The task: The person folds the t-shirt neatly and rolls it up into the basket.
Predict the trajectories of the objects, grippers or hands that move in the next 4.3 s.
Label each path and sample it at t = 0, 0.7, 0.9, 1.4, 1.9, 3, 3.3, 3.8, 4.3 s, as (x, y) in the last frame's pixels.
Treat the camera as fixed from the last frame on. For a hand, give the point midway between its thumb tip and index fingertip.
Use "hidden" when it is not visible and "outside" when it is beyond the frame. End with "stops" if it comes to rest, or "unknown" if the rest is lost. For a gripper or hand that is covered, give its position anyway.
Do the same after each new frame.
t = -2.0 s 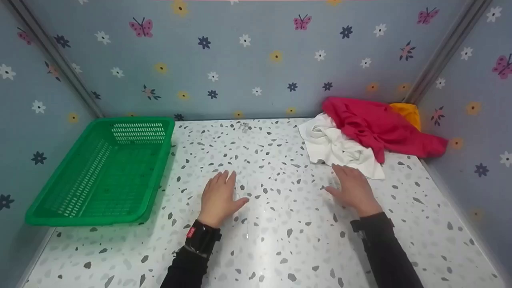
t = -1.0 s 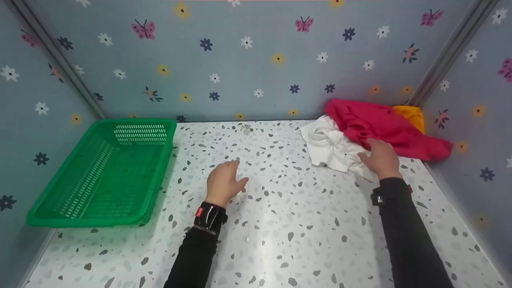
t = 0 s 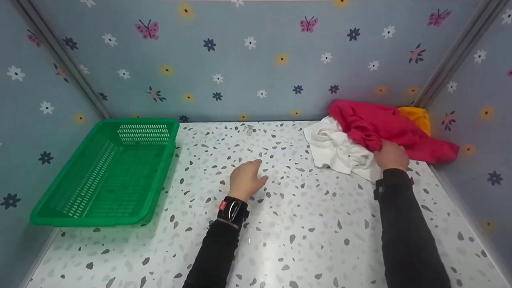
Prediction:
red t-shirt: (383, 128) (383, 128) (384, 127) (383, 126) (369, 119) (359, 126) (352, 131) (346, 139) (336, 141)
left hand: (258, 165) (279, 177) (285, 180) (296, 180) (301, 168) (286, 151) (294, 147) (296, 140) (267, 129)
right hand: (371, 145) (373, 146) (374, 146) (375, 139) (382, 98) (370, 87) (365, 92) (364, 97) (366, 97)

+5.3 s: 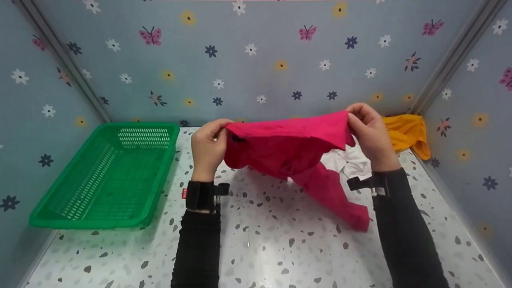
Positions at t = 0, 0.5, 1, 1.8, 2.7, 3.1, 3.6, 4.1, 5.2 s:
red t-shirt: (294, 152) (280, 160) (273, 185) (277, 194) (281, 195) (281, 193) (279, 190) (273, 194) (268, 196)
left hand: (224, 121) (210, 128) (207, 155) (250, 157) unknown
right hand: (340, 110) (324, 118) (298, 146) (293, 160) (295, 159) (321, 155) (337, 189) (343, 204) (301, 181)

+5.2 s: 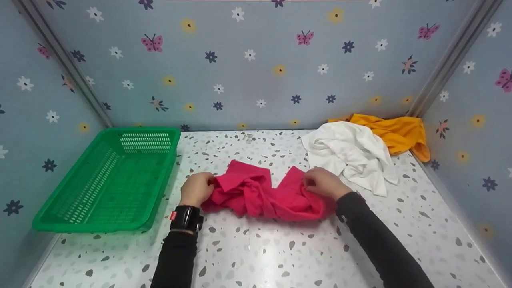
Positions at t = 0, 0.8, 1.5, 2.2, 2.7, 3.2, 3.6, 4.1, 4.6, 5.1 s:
red t-shirt: (268, 198) (272, 214) (272, 221) stops
white t-shirt: (352, 152) (352, 152) (352, 152) (352, 152) (349, 147) (346, 147) (360, 142) (392, 125) (402, 130) (388, 135)
left hand: (208, 181) (205, 202) (205, 208) stops
right hand: (301, 184) (308, 204) (310, 198) (323, 157) (338, 156) (348, 153) (380, 132) (432, 123) (439, 123) (420, 120)

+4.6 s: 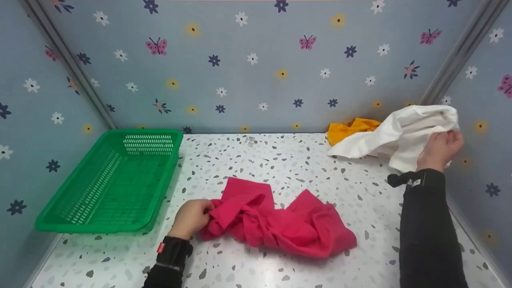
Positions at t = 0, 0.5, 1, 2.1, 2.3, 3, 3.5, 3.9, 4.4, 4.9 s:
white t-shirt: (404, 134) (390, 139) (392, 143) stops
left hand: (206, 210) (206, 211) (205, 210) (206, 211) (206, 210) (205, 204) (204, 209) (200, 217) (195, 224) (192, 229)
right hand: (441, 128) (422, 124) (390, 128) (323, 204) (321, 212) (324, 201) (320, 207) (322, 213) (326, 220) (327, 224)

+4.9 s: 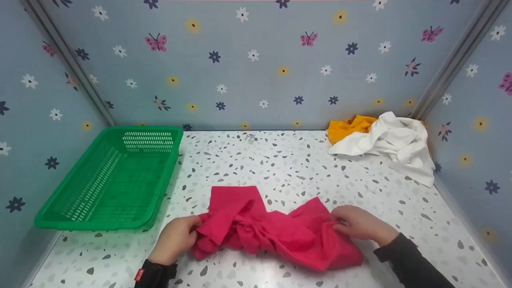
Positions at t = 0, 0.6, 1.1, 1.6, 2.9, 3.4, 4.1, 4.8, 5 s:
red t-shirt: (274, 230) (275, 228) (273, 222) (266, 205) (269, 205) (269, 205) (270, 215) (266, 229) (266, 227)
left hand: (192, 226) (186, 205) (178, 185) (172, 160) (203, 194) (213, 221) (205, 226) (200, 237) (201, 237)
right hand: (328, 221) (354, 208) (367, 191) (367, 159) (327, 203) (318, 213) (324, 225) (334, 235) (336, 217)

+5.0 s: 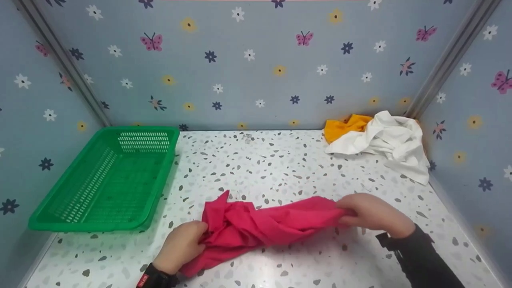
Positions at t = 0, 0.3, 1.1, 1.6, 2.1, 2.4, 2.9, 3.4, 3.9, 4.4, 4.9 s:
red t-shirt: (262, 226) (260, 223) (259, 219) (258, 220) (258, 220) (257, 220) (255, 219) (252, 209) stops
left hand: (198, 237) (198, 237) (198, 237) (201, 223) (204, 214) (202, 211) (185, 190) (166, 164) (156, 147) (161, 150) (182, 149)
right hand: (332, 216) (328, 195) (313, 185) (327, 189) (322, 206) (319, 202) (334, 191) (366, 160) (376, 148) (379, 150) (352, 137)

